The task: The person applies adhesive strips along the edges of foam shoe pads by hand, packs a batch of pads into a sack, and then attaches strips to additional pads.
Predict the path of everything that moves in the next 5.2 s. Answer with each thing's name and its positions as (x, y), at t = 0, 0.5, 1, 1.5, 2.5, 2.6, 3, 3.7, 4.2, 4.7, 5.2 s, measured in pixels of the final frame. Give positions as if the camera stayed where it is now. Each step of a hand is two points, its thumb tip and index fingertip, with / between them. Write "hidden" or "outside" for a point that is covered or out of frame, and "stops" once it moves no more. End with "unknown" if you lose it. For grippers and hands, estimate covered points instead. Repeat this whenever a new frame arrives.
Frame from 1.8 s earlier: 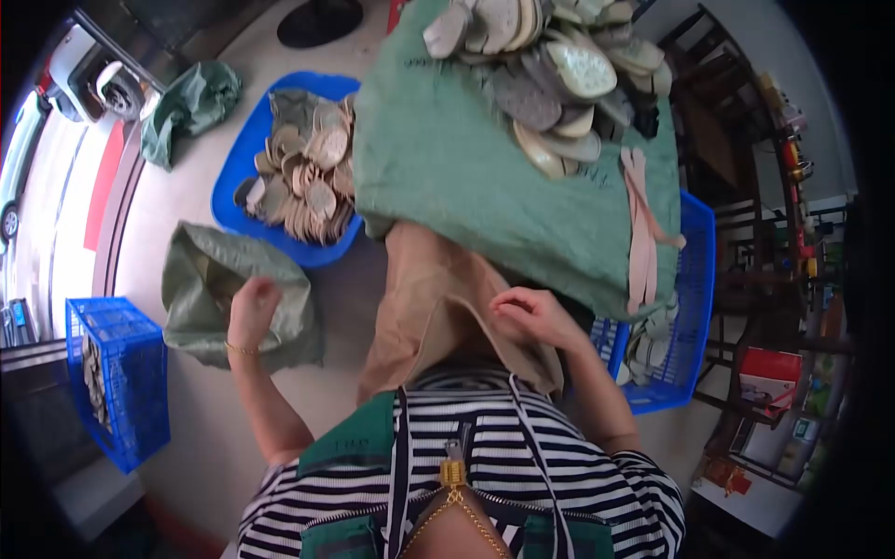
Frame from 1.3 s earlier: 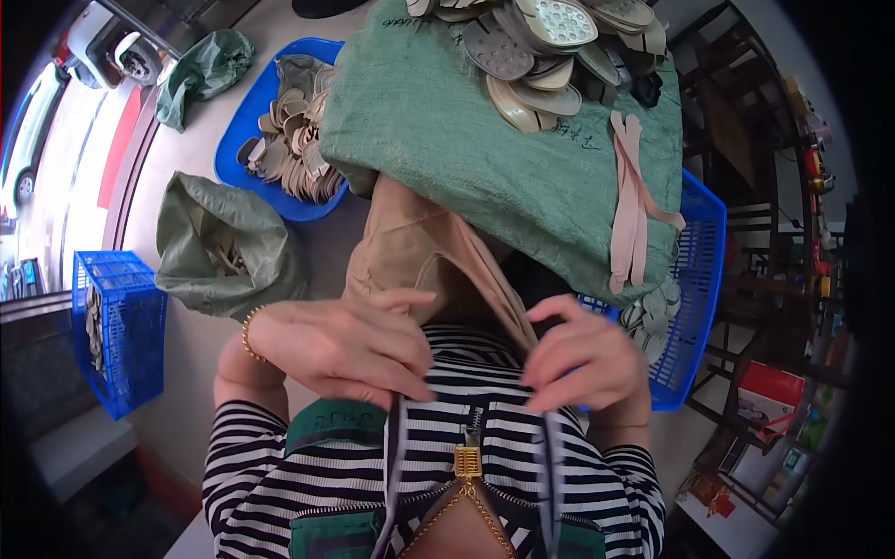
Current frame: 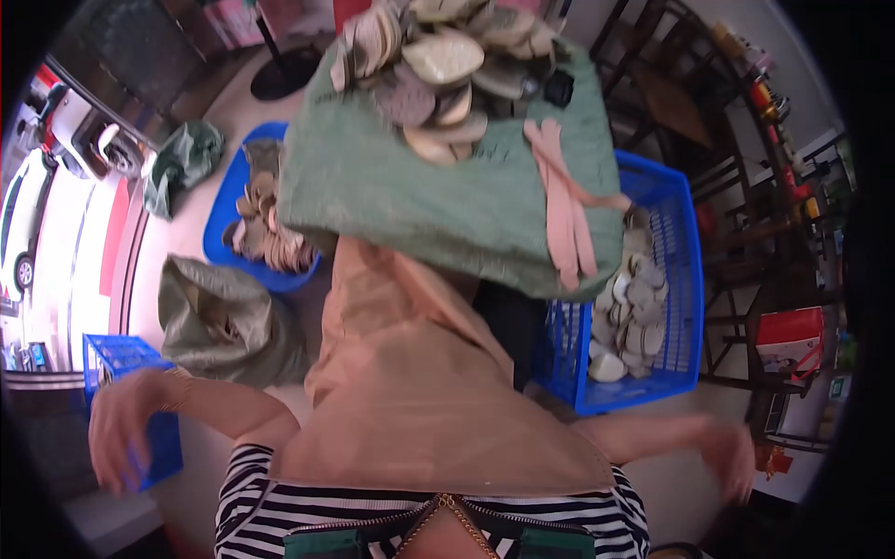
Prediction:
cream foam shoe pad: (443, 59) (443, 59) (443, 59) (443, 59) (453, 60) (455, 61) (462, 96) (469, 91) (416, 138) (410, 156) (430, 178)
pink adhesive strip: (571, 183) (571, 183) (571, 183) (571, 183) (610, 173) (641, 196) (519, 174) (454, 34) (526, 157) (555, 176) (507, 192)
left hand: (109, 472)/(117, 489) (452, 486)/(539, 427) (501, 425)/(514, 412) (478, 435)/(540, 429) (450, 51)/(421, 25) (453, 69)/(427, 44) (444, 95)/(444, 71) (446, 92)/(446, 69) (386, 152)/(394, 139) (392, 152)/(389, 130) (410, 142)/(417, 131)
right hand: (751, 460)/(758, 464) (537, 394)/(473, 360) (555, 400)/(536, 381) (546, 436)/(537, 430) (622, 129)/(611, 128) (652, 129)/(639, 125) (509, 81)/(513, 82) (432, 42)/(452, 36) (491, 48)/(513, 38) (553, 115)/(539, 101) (491, 156)/(482, 155)

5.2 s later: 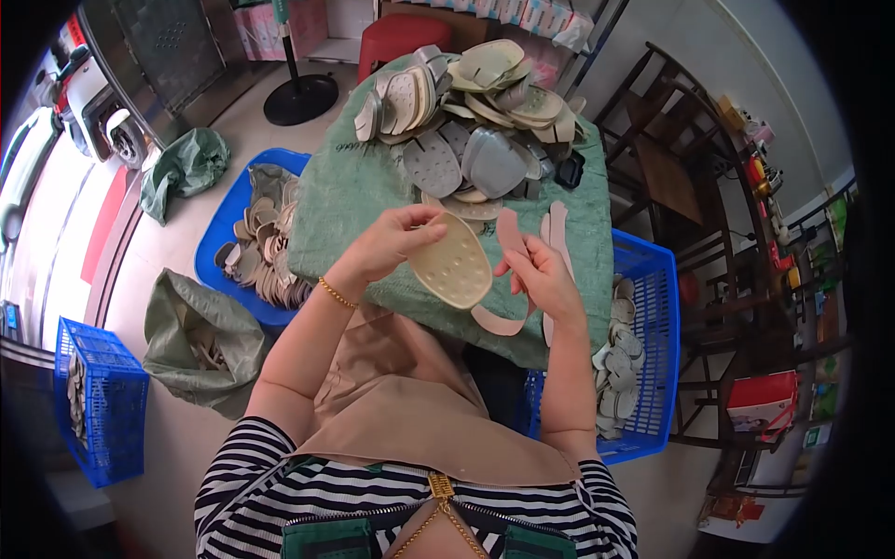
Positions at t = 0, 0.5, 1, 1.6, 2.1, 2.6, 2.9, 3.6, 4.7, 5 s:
cream foam shoe pad: (450, 260) (452, 303) (453, 300) (457, 292) (531, 321) (537, 264) (519, 274) (440, 223) (441, 203) (427, 177)
pink adhesive strip: (517, 279) (503, 283) (501, 284) (496, 289) (545, 352) (553, 230) (543, 269) (482, 238) (481, 238) (473, 238)
left hand: (443, 229)/(447, 215) (483, 268)/(496, 249) (480, 267)/(491, 259) (480, 255)/(476, 243) (312, 416)/(311, 416) (317, 349)/(314, 349) (304, 344)/(301, 343) (431, 222)/(475, 189) (444, 205)/(456, 172) (442, 205)/(421, 153)
right hand: (512, 250)/(503, 247) (497, 275)/(494, 287) (499, 275)/(495, 285) (492, 291)/(488, 274) (557, 313)/(550, 301) (559, 260)/(552, 256) (544, 275)/(539, 272) (490, 236)/(480, 231) (494, 275)/(484, 267) (487, 286)/(477, 280)

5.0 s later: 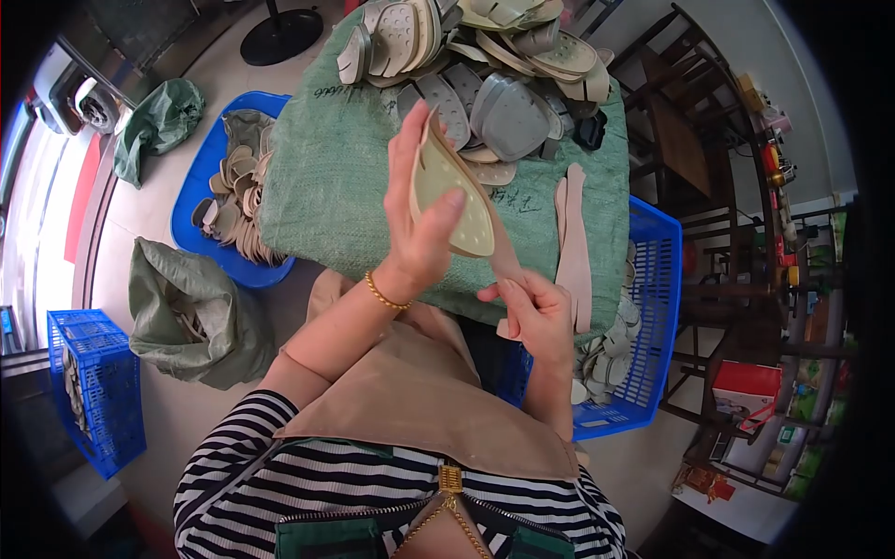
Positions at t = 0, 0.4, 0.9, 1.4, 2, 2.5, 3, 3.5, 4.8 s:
cream foam shoe pad: (453, 196) (488, 229) (492, 268) (481, 283) (486, 274) (479, 248) (463, 229) (477, 243) (467, 253)
pink adhesive strip: (501, 252) (515, 255) (526, 215) (505, 223) (502, 212) (515, 229) (500, 226) (463, 177) (464, 185)
left hand: (458, 196)/(426, 115) (528, 282)/(478, 172) (508, 256)/(529, 201) (495, 250)/(508, 213) (503, 242)/(505, 190) (465, 195)/(512, 191) (435, 182)/(480, 173) (473, 229)/(472, 162) (466, 231)/(489, 179)
right hand: (503, 286)/(490, 276) (505, 270)/(491, 255) (536, 254)/(539, 216) (571, 244)/(557, 225) (517, 287)/(534, 246) (518, 264)/(504, 256) (511, 277)/(499, 264) (505, 273)/(496, 250) (502, 285)/(495, 253)

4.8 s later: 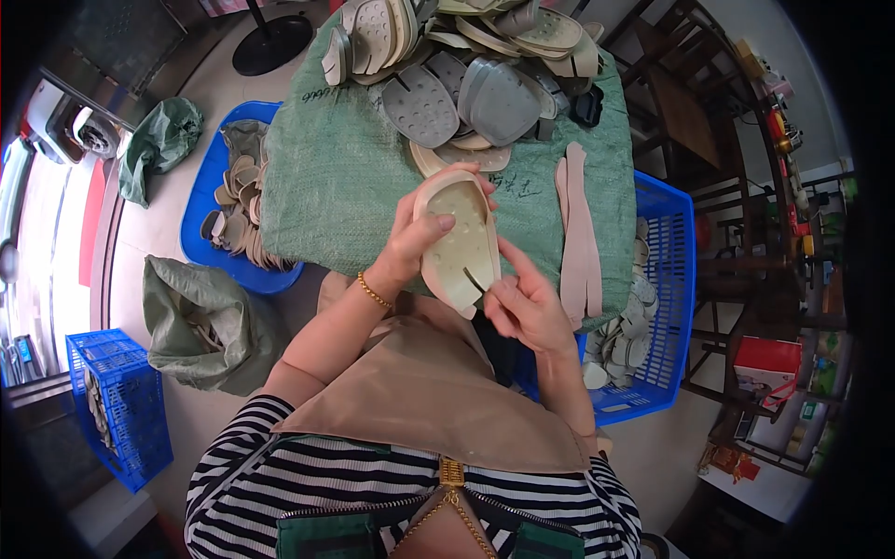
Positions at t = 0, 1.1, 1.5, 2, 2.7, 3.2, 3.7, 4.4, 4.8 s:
cream foam shoe pad: (459, 245) (486, 234) (497, 234) (500, 233) (487, 238) (483, 275) (489, 269) (484, 255) (493, 244)
pink adhesive strip: (450, 175) (495, 180) (511, 179) (516, 184) (509, 188) (509, 230) (515, 217) (499, 198) (509, 200)
left hand: (451, 222)/(475, 166) (468, 212)/(477, 215) (465, 219)/(477, 236) (467, 230)/(459, 250) (463, 178)/(483, 197) (490, 245)/(507, 227) (496, 251)/(513, 215) (489, 234)/(494, 192) (483, 235)/(480, 178)
right hand: (499, 274)/(491, 241) (506, 236)/(505, 220) (523, 227)/(521, 221) (515, 238)/(522, 228) (518, 233)/(512, 225) (519, 215)/(512, 213) (536, 209)/(513, 212) (521, 218)/(512, 207) (515, 260)/(531, 200)

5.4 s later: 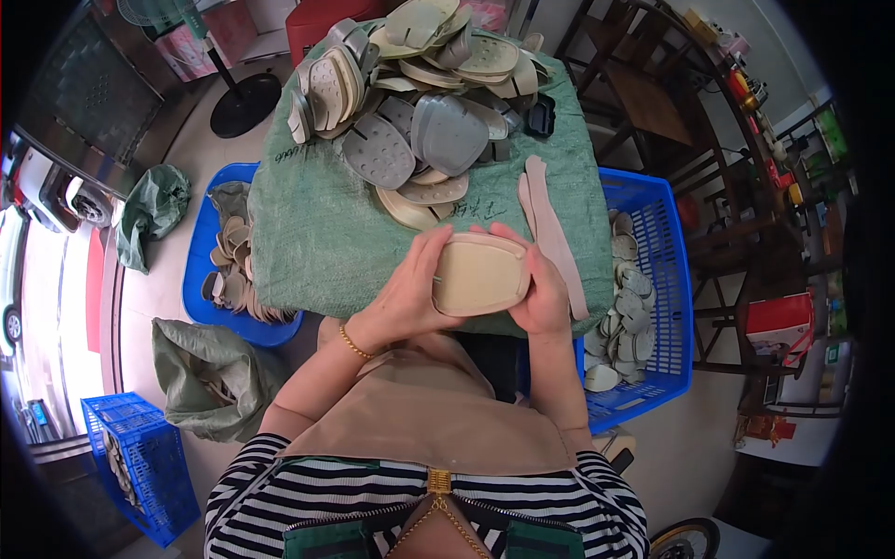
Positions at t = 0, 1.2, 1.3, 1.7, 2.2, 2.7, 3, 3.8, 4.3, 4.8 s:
cream foam shoe pad: (480, 275) (458, 272) (460, 271) (445, 285) (439, 258) (442, 261) (437, 254) (441, 251) (353, 235) (292, 226)
pink adhesive strip: (515, 249) (472, 222) (472, 221) (443, 237) (440, 210) (461, 244) (436, 212) (438, 232) (350, 223) (333, 211)
left hand: (463, 313)/(451, 225) (428, 263)/(448, 257) (424, 251)/(454, 265) (433, 232)/(453, 256) (404, 210)/(433, 218) (417, 214)/(446, 218) (401, 218)/(436, 219) (447, 265)/(427, 231) (368, 231)/(350, 201) (360, 217)/(312, 180)
right hand: (528, 260)/(506, 220) (500, 226)/(479, 241) (498, 229)/(478, 243) (458, 243)/(452, 241) (470, 253)/(460, 235) (452, 277)/(463, 225) (469, 249)/(463, 223) (484, 261)/(455, 240) (476, 243)/(472, 239) (539, 189)/(542, 189)

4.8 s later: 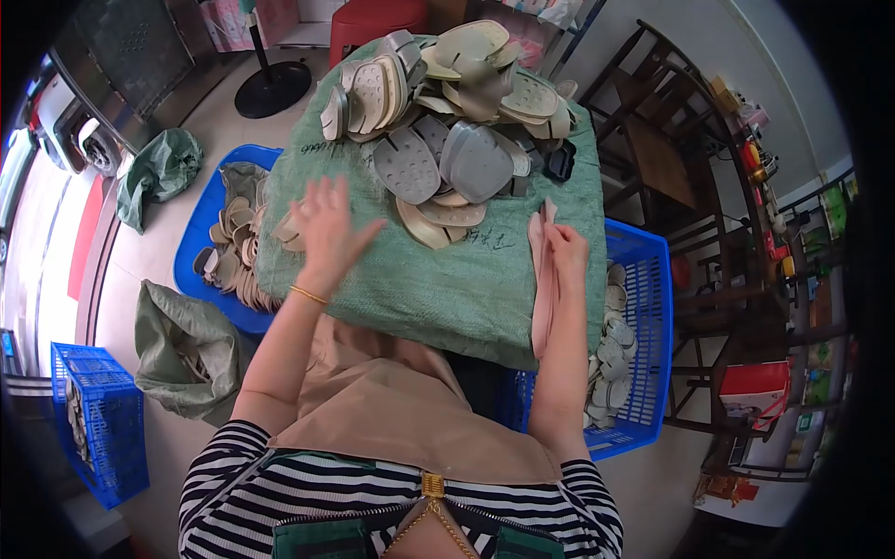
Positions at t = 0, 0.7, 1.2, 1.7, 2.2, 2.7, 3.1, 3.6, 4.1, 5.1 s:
pink adhesive strip: (352, 213) (333, 195) stops
pink adhesive strip: (545, 273) (551, 276) (547, 275) (679, 396) (501, 276) (459, 195) (445, 191) (459, 186) (458, 262) (446, 309)
gray foam shoe pad: (406, 165) (406, 165) (406, 165) (406, 165) (420, 172) (422, 178) (419, 209) (384, 312) (410, 343) (384, 277)
left hand: (380, 225)/(341, 179) (523, 251)/(540, 230) (523, 251)/(536, 231) (524, 252)/(540, 234) (423, 150)/(412, 124) (415, 150)/(411, 135) (408, 225)/(408, 216) (384, 260)/(386, 247) (449, 283)/(458, 278) (413, 236)/(430, 235)
right hand: (548, 229)/(550, 230) (548, 228)/(545, 232) (554, 230)/(551, 231) (713, 402)/(721, 393) (521, 251)/(500, 243) (477, 150)/(465, 147) (460, 153)/(449, 152) (503, 217)/(486, 216) (500, 320)/(485, 317) (622, 465)/(627, 474)

